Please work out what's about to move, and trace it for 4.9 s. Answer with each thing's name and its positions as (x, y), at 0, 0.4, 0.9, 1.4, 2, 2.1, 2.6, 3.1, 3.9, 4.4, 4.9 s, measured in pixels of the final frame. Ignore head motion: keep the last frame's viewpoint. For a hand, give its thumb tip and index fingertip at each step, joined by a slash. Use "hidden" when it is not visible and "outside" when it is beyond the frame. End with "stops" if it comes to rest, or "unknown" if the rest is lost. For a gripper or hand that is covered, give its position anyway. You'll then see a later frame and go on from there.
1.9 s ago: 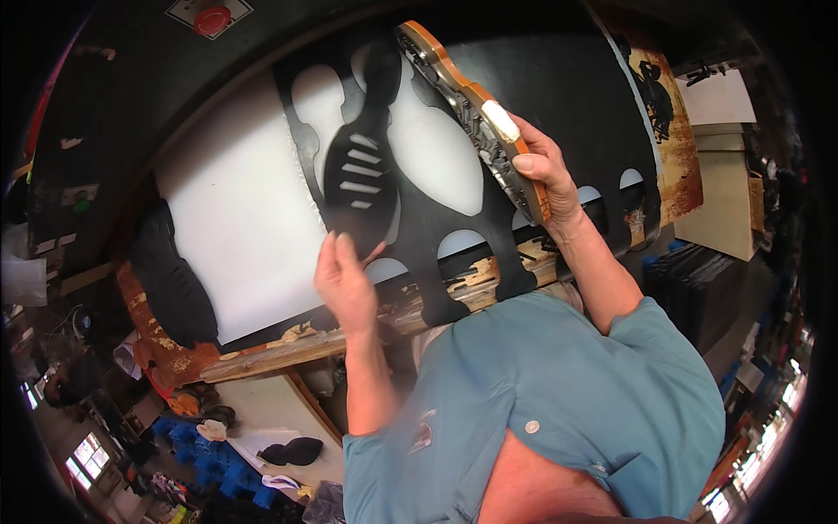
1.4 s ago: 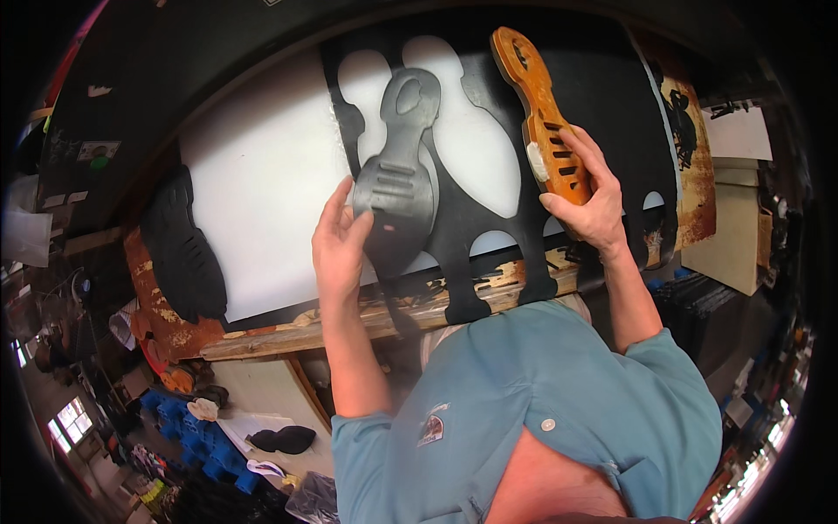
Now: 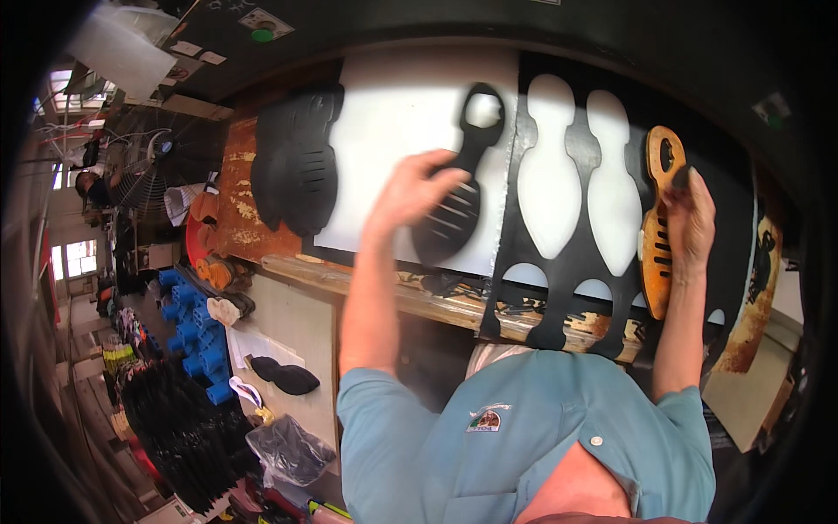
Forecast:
orange wooden cutting die: (660, 220) (660, 220) (668, 206) (658, 191) (654, 218) (657, 221) hidden hidden (624, 301) (634, 354) (628, 356)
black slotted rubber cutout: (461, 177) (309, 164) (274, 173) stops
large black rubber sheet with holes: (622, 216) (622, 216) (634, 236) (619, 234) (616, 253) (614, 255) (648, 291) (645, 291) (588, 349) (569, 365) (569, 365)
sliding wooden table with white cutting board: (511, 190) (511, 190) (511, 190) (511, 190) (559, 222) (557, 223) (588, 260) (578, 253) (527, 283) (510, 292) (510, 292)
left hand: (458, 175)/(454, 161) (302, 140)/(281, 131) (605, 264)/(605, 208) (581, 261)/(581, 205) (574, 319)/(569, 316) (574, 317)/(568, 313) (589, 301)/(589, 289) (595, 294)/(589, 285) (564, 363)/(567, 352) (564, 352)/(568, 326) (593, 404)/(610, 379)
right hand: (694, 177)/(684, 176) (764, 224)/(769, 223) (640, 276)/(674, 230) (631, 251)/(659, 209) (651, 249)/(681, 217) (664, 245)/(690, 218) (697, 318)/(698, 319) (684, 314)/(689, 310) (596, 352)/(643, 315) (620, 403)/(641, 346) (616, 404)/(636, 348)

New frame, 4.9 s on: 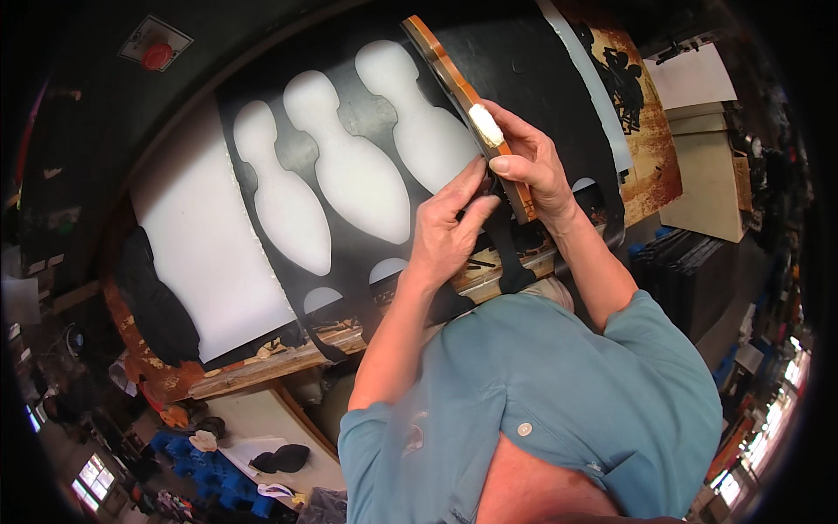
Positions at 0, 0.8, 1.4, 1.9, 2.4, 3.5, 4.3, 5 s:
orange wooden cutting die: (474, 118) (478, 102) (468, 126) (447, 113) (472, 94) (443, 100) stops
black slotted rubber cutout: (469, 138) (269, 196) (169, 299) stops
large black rubber sheet with holes: (416, 183) (416, 183) (425, 174) (430, 173) hidden (426, 199) (466, 212) (378, 220)
sliding wooden table with white cutting board: (360, 203) (360, 203) (360, 203) (360, 203) (360, 203) (374, 201) (410, 204) (352, 225)
left hand: (491, 204)/(483, 161) (251, 246)/(239, 231) (242, 209)/(224, 196) (428, 200)/(413, 166) unknown
right hand: (499, 163)/(476, 106) (490, 185)/(493, 117) (506, 97)/(502, 76) (471, 193)/(485, 122) (499, 164)/(497, 106) (590, 107)/(594, 100) (558, 209)/(558, 207) (481, 201)/(493, 171)

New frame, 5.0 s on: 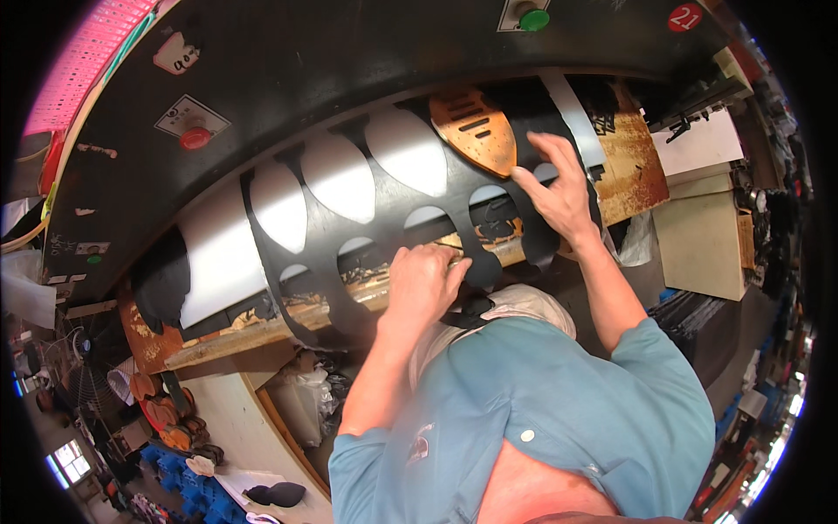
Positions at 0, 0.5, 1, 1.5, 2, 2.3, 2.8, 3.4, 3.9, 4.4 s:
orange wooden cutting die: (469, 123) (482, 144) (506, 147) (505, 160) (533, 146) (540, 138) (531, 136) (495, 128) (484, 132) (477, 130)
black slotted rubber cutout: hidden hidden (476, 137) (424, 161) (338, 189) (188, 257) (167, 285) stops
large black rubber sheet with holes: (406, 196) (387, 192) (387, 192) (387, 192) (387, 192) (387, 192) (392, 197) (389, 191) (383, 184) (386, 227)
left hand: (462, 259)/(450, 254) (416, 158)/(410, 135) (515, 198)/(474, 140) (387, 177)/(397, 184) (287, 227)/(286, 210) (177, 275)/(167, 273) (423, 190)/(388, 158) (334, 196)/(328, 170) (349, 231)/(348, 213) (422, 268)/(414, 274)
right hand: (519, 172)/(531, 139) (467, 171)/(464, 119) (488, 146)/(478, 121) (496, 142)/(479, 120) (507, 160)/(503, 124) (510, 181)/(509, 136) (504, 184)/(507, 135) (485, 169)/(487, 116) (481, 176)/(492, 126) (499, 128)/(511, 105)

